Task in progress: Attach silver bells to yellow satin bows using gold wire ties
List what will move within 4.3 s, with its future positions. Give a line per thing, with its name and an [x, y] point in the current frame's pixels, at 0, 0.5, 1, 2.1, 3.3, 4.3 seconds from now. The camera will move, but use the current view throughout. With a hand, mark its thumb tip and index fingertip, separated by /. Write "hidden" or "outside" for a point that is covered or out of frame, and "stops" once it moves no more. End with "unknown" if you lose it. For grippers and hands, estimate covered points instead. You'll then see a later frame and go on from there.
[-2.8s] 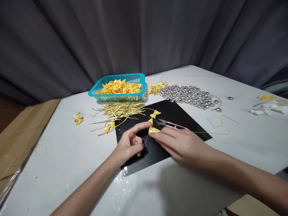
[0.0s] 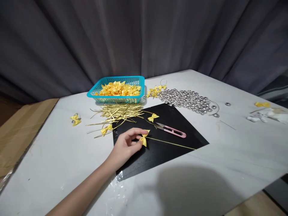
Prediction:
yellow satin bow: [144, 138] [144, 142] [123, 143] stops
long gold thread: [171, 143] [173, 145] [165, 147] [156, 144] [168, 146] [168, 146]
left hand: [146, 142]/[149, 135] [142, 145]/[152, 139] [118, 143]/[127, 139] [198, 166]/[188, 165] [162, 135]/[162, 141] [162, 134]/[162, 141]

